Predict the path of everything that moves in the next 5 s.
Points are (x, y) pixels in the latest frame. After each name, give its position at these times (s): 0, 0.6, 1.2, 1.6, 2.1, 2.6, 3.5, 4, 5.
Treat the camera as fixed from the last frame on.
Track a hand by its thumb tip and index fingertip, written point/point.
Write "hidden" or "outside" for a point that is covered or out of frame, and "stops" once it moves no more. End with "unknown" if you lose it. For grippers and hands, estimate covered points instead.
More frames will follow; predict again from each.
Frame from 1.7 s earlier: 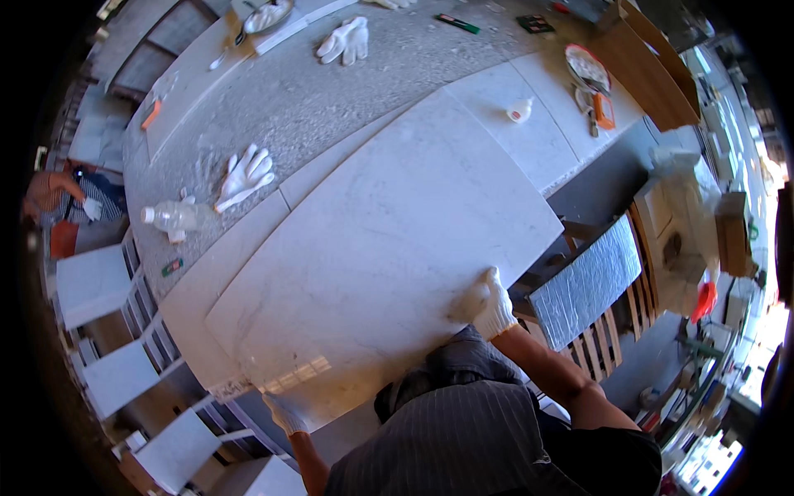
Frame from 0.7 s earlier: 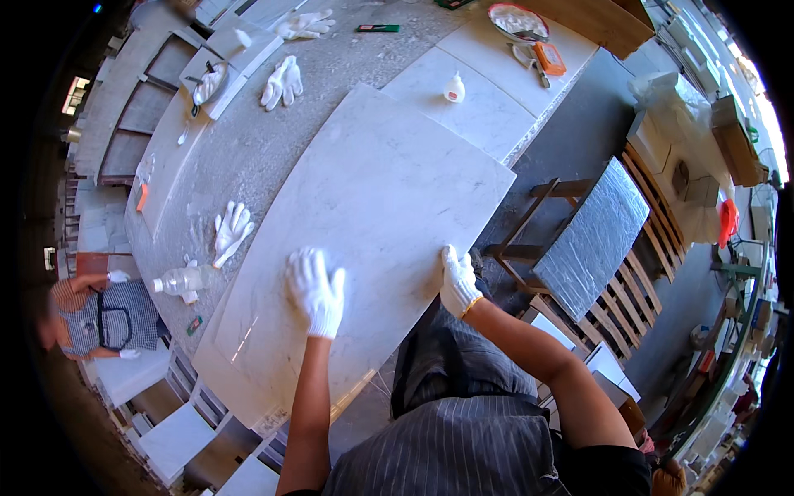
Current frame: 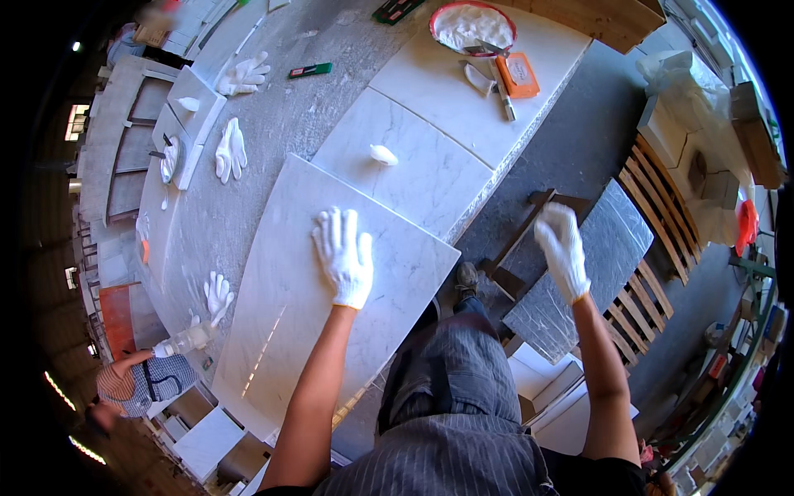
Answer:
flat metal scraper blade: hidden hidden (465, 242) (446, 241) (444, 245) (443, 240) (445, 248) (457, 273) (443, 243)
left hand: (371, 237)/(356, 215) (353, 219)/(340, 200) (396, 219)/(392, 194) (405, 221)/(403, 199) stops
right hand: (538, 228)/(546, 212) (500, 44)/(505, 38) (490, 246)/(483, 234) (472, 241)/(461, 235) (470, 243)/(458, 239) (472, 244)/(460, 236) (474, 252)/(463, 243) (481, 281)/(468, 269) (472, 243)/(460, 237)

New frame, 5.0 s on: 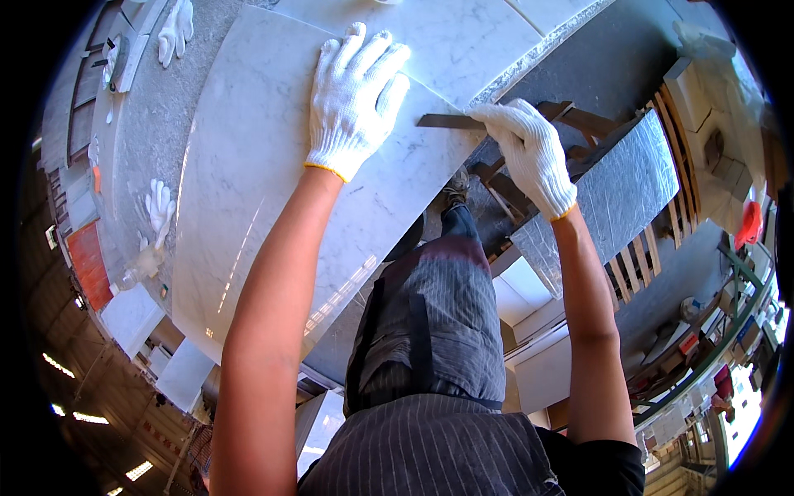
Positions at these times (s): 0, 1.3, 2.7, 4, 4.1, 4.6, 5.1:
flat metal scraper blade: (454, 122) (518, 122) (480, 129) (482, 137) (477, 128) (480, 134) (468, 128)
left hand: (402, 77)/(404, 52) (436, 163)/(469, 122) (357, 58)/(327, 31) (346, 67)/(308, 41) stops
right hand: (498, 127)/(480, 116) (527, 145)/(520, 144) (514, 159)/(499, 125) (500, 168)/(488, 136) (500, 169)/(489, 134) (510, 165)/(495, 128) (503, 165)/(485, 127)

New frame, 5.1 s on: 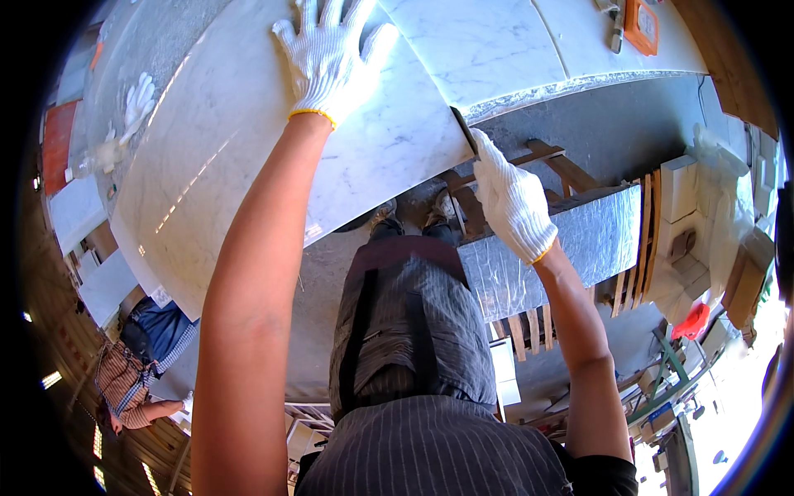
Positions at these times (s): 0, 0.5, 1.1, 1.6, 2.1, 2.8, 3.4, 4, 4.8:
flat metal scraper blade: (466, 133) (461, 137) (417, 183) (412, 158) (443, 186) (447, 165) (422, 179) (420, 167) hidden
left hand: (386, 29)/outside (381, 32)/outside (375, 32)/outside (403, 40)/(411, 23) (429, 68)/(425, 55) (400, 45)/(419, 13) (393, 44)/(412, 12) stops
right hand: (485, 179)/(483, 138) (477, 179)/(479, 143) (429, 206)/(411, 195) (407, 183)/(399, 173) (421, 207)/(413, 195) (465, 193)/(450, 163) (445, 187)/(432, 168) (445, 182)/(429, 165) (416, 201)/(392, 160)

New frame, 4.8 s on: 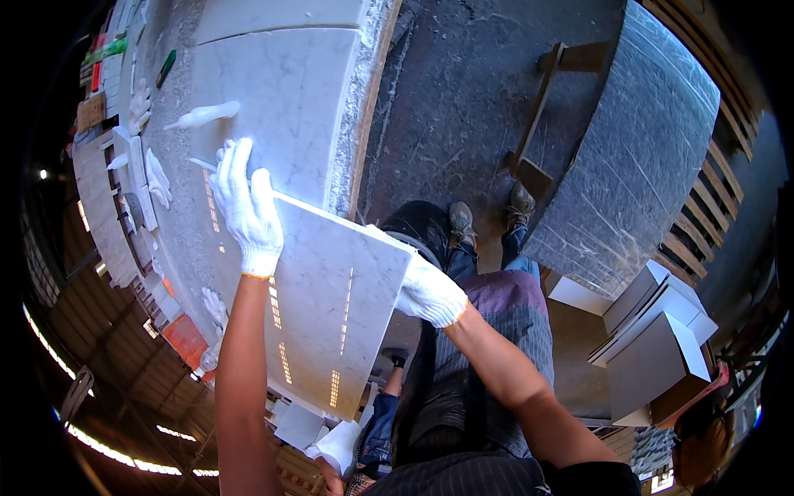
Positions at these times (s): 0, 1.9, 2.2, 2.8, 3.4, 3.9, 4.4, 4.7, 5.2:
flat metal scraper blade: hidden hidden (406, 236) (411, 243) (415, 250) (396, 228) (379, 206) (401, 222) hidden
right hand: (397, 266)/(365, 240) (419, 245)/(387, 240) (418, 259)/(385, 244) (399, 259)/(369, 244) (423, 264)/(389, 245) (401, 251)/(371, 233) (390, 240)/(370, 223) (406, 253)/(379, 240) (406, 269)/(383, 268)

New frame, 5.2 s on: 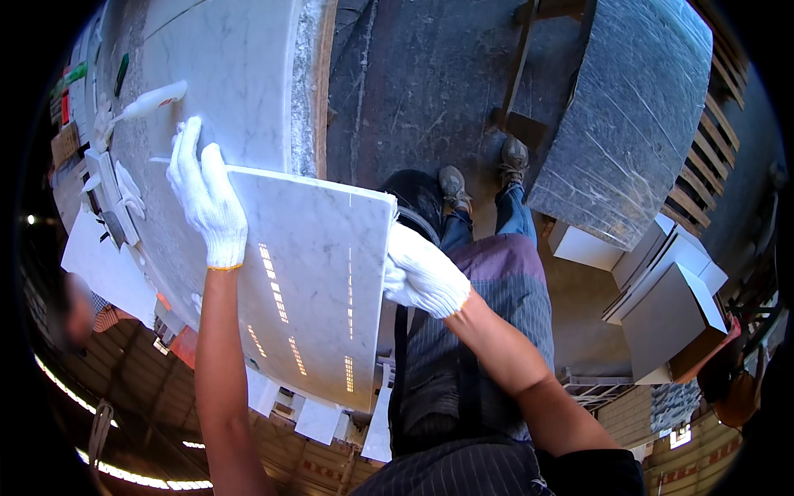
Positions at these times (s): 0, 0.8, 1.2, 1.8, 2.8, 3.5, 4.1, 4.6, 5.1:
flat metal scraper blade: hidden hidden (435, 209) (441, 166) (432, 176) (420, 173) (415, 182) (401, 177) (441, 158)
right hand: (393, 236)/(366, 240) (399, 213)/(363, 210) (447, 207)/(415, 195) (471, 188)/(467, 190) (447, 202)/(444, 165) (453, 201)/(427, 171) (447, 204)/(434, 203) (435, 215)/(421, 190) (424, 233)/(409, 212)

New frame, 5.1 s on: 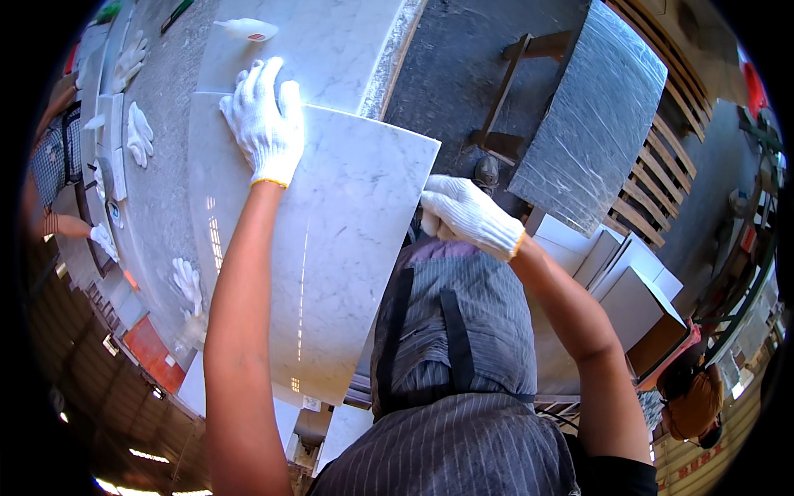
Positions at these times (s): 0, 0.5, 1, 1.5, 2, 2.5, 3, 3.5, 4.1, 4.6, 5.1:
flat metal scraper blade: (462, 133) (483, 130) (421, 130) (421, 136) (416, 101) (455, 138) (492, 177) (501, 141) (426, 125) (403, 129) (456, 170)
left hand: (291, 83)/(277, 60) (291, 84)/(276, 62) (290, 85)/(276, 64) (289, 87)/(273, 64) (289, 88)/(274, 64) (286, 85)/(273, 64) (294, 75)/(281, 58) (298, 68)/(284, 54) (292, 76)/(278, 60) (381, 140)/(357, 94) (440, 223)/(434, 213)
right hand: (441, 188)/(425, 178) (489, 153)/(472, 145) (444, 128)/(417, 126) (435, 134)/(417, 129) (444, 117)/(425, 111) (437, 188)/(429, 187) (488, 207)/(483, 201) (507, 148)/(496, 141) (466, 121)/(455, 107) (455, 147)/(444, 117) (490, 193)/(481, 175)

